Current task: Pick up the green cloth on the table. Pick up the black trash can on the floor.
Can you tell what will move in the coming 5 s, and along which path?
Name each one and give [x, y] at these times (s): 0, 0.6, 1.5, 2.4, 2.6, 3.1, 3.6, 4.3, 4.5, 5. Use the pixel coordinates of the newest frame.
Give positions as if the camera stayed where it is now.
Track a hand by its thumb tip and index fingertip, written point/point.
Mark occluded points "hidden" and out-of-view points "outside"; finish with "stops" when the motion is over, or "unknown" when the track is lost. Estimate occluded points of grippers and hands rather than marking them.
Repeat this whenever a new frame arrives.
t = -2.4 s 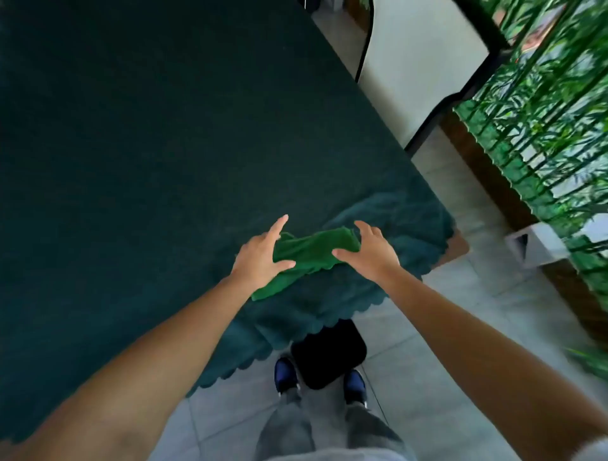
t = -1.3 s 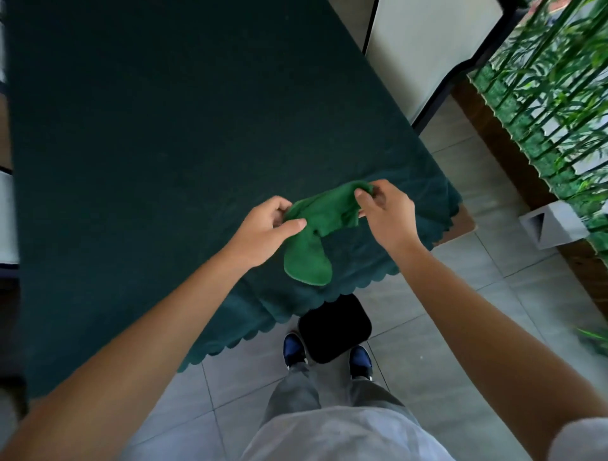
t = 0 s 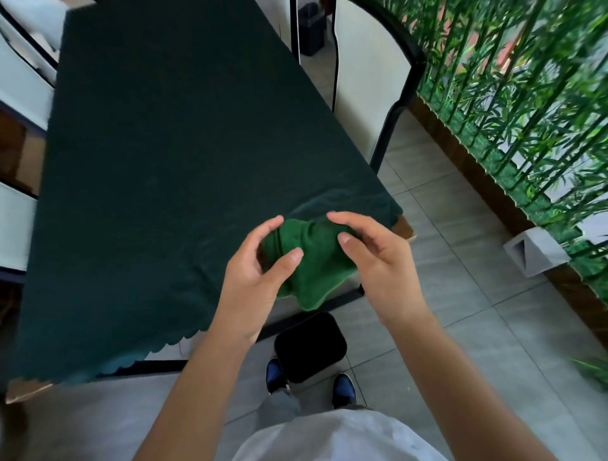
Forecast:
green cloth: [314, 257] [337, 270] [322, 300] [330, 324] [322, 329] [288, 432] outside [358, 435] [346, 403] [338, 374]
left hand: [297, 253]/[284, 220] [311, 254]/[304, 231] [315, 282]/[281, 236] [279, 292]/[279, 266] [311, 318]/[282, 272] [265, 416]/[244, 338] [301, 457]/[275, 401] [347, 421]/[330, 386] [336, 390]/[327, 363] [333, 366]/[332, 353]
right hand: [344, 237]/[332, 214] [348, 254]/[357, 239] [363, 292]/[368, 244] [348, 295]/[347, 234] [347, 309]/[354, 241] [345, 408]/[293, 382] outside/[337, 430] [365, 440]/[376, 402] [353, 406]/[361, 377] [346, 375]/[346, 362]

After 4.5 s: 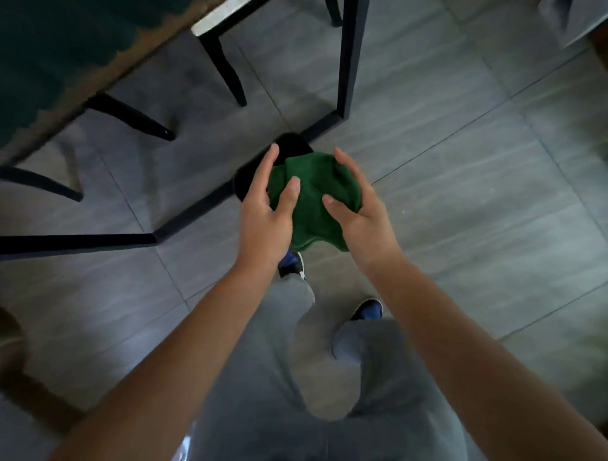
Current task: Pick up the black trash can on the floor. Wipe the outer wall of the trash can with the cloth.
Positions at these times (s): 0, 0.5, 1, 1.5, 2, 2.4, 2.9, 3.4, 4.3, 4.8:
green cloth: [313, 198] [314, 195] [322, 191] [344, 184] [345, 191] [340, 172] [317, 188] [312, 181] [307, 165] [320, 202]
black plastic trash can: [271, 166] [271, 166] [271, 166] [271, 166] [307, 212] [310, 213] [300, 216] stops
left hand: [294, 179]/[275, 145] [306, 185]/[302, 171] [317, 186]/[316, 167] [319, 192]/[305, 163] [292, 202]/[296, 188] [284, 190]/[280, 166] [278, 195]/[269, 173] [274, 192]/[268, 176] [281, 198]/[271, 176] [275, 192]/[269, 179]
right hand: [327, 200]/[335, 154] [326, 194]/[323, 178] [326, 187]/[329, 168] [350, 185]/[359, 165] [350, 190]/[360, 170] [347, 170]/[351, 146] [319, 182]/[316, 174] [311, 185]/[317, 170] [306, 169]/[311, 156] [317, 210]/[320, 195]

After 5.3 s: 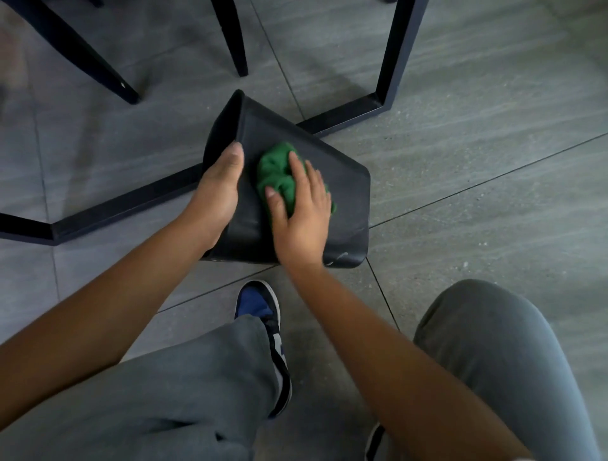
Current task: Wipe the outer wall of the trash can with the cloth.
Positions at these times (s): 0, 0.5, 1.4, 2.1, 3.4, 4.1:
green cloth: [278, 173] [357, 204] [263, 205] [315, 137] [376, 196] [370, 195]
black plastic trash can: [280, 190] [284, 190] [286, 173] [270, 138] [275, 201] [274, 194]
left hand: [239, 143]/[242, 144] [246, 158]/[242, 139] [252, 114]/[248, 118] [252, 144]/[255, 99] [212, 182]/[203, 127] [237, 141]/[232, 100]
right hand: [270, 188]/[294, 158] [351, 211]/[371, 193] [259, 241]/[278, 193] [309, 148]/[329, 108] [384, 178]/[390, 152] [376, 179]/[378, 172]

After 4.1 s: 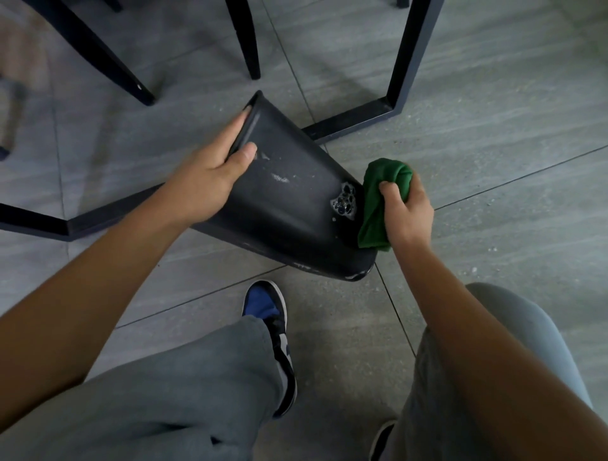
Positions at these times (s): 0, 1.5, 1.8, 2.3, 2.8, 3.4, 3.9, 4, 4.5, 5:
green cloth: [380, 198] [314, 192] [378, 207] [389, 177] [253, 170] [397, 204] [319, 171] [274, 167] [354, 155] [376, 183]
black plastic trash can: [287, 195] [287, 183] [293, 191] [294, 189] [328, 197] [300, 189] [291, 183] [339, 188] [292, 189] [289, 189]
left hand: [252, 142]/[248, 102] [258, 138]/[272, 126] [256, 139]/[255, 121] [240, 124]/[248, 123] [229, 114]/[260, 143] [248, 139]/[251, 114] [228, 100]/[267, 105] [224, 89]/[275, 113] [239, 143]/[245, 120] [234, 132]/[251, 133]
right hand: [387, 182]/[388, 175] [300, 212]/[309, 186] [367, 211]/[379, 194] [381, 182]/[415, 151] [236, 192]/[252, 151] [395, 199]/[415, 185] [315, 180]/[322, 156] [265, 178]/[277, 150] [344, 155]/[357, 147] [381, 166]/[391, 157]

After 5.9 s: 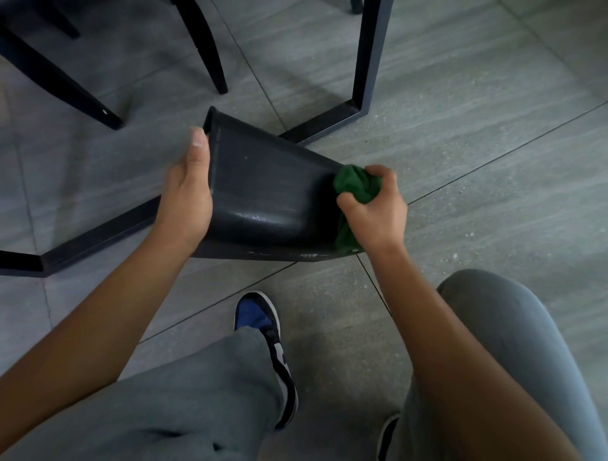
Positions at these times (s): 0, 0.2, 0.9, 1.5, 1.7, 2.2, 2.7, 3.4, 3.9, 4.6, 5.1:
green cloth: [353, 195] [304, 171] [261, 188] [353, 182] [310, 191] [391, 204] [388, 186] [388, 196] [380, 204] [380, 196] [361, 195]
black plastic trash can: [271, 193] [255, 194] [240, 188] [271, 195] [260, 191] [274, 190] [266, 192] [261, 198] [257, 240] [260, 229] [264, 221]
left hand: [194, 127]/[230, 133] [194, 121]/[220, 136] [186, 120]/[224, 133] [206, 136]/[210, 135] [201, 126]/[208, 135] [228, 161]/[229, 134] [225, 154]/[198, 102] [226, 181]/[193, 118] [239, 160]/[227, 116] [236, 186]/[212, 122] [215, 199]/[202, 150]
right hand: [342, 195]/[364, 170] [315, 153]/[312, 149] [258, 198]/[267, 153] [361, 180]/[379, 150] [308, 193]/[328, 154] [390, 201]/[421, 176] [390, 180]/[416, 152] [393, 185]/[413, 164] [383, 190]/[400, 171] [384, 189]/[400, 163] [364, 197]/[375, 173]

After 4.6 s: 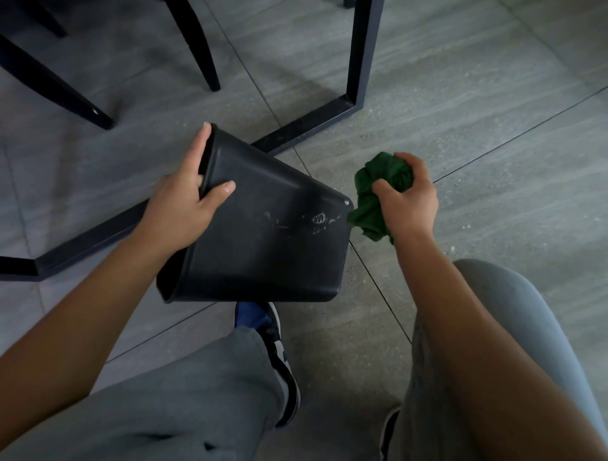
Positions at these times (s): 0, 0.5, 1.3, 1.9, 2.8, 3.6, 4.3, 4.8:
green cloth: [377, 190] [358, 190] [236, 170] [358, 189] [351, 209] [228, 173] [336, 177] [322, 217]
black plastic trash can: [258, 226] [262, 218] [299, 213] [269, 211] [261, 206] [303, 207] [267, 206] [260, 205]
left hand: [233, 183]/[206, 118] [211, 197]/[197, 147] [208, 182]/[190, 149] [220, 190]/[195, 145] [198, 185]/[176, 147] [199, 192]/[185, 154] [209, 182]/[190, 145] [199, 181]/[179, 144]
right hand: [381, 182]/[397, 156] [361, 192]/[371, 167] [230, 188]/[233, 149] [358, 195]/[371, 171] [348, 212]/[360, 188] [218, 192]/[247, 142] [336, 180]/[355, 153] [313, 229]/[327, 201]

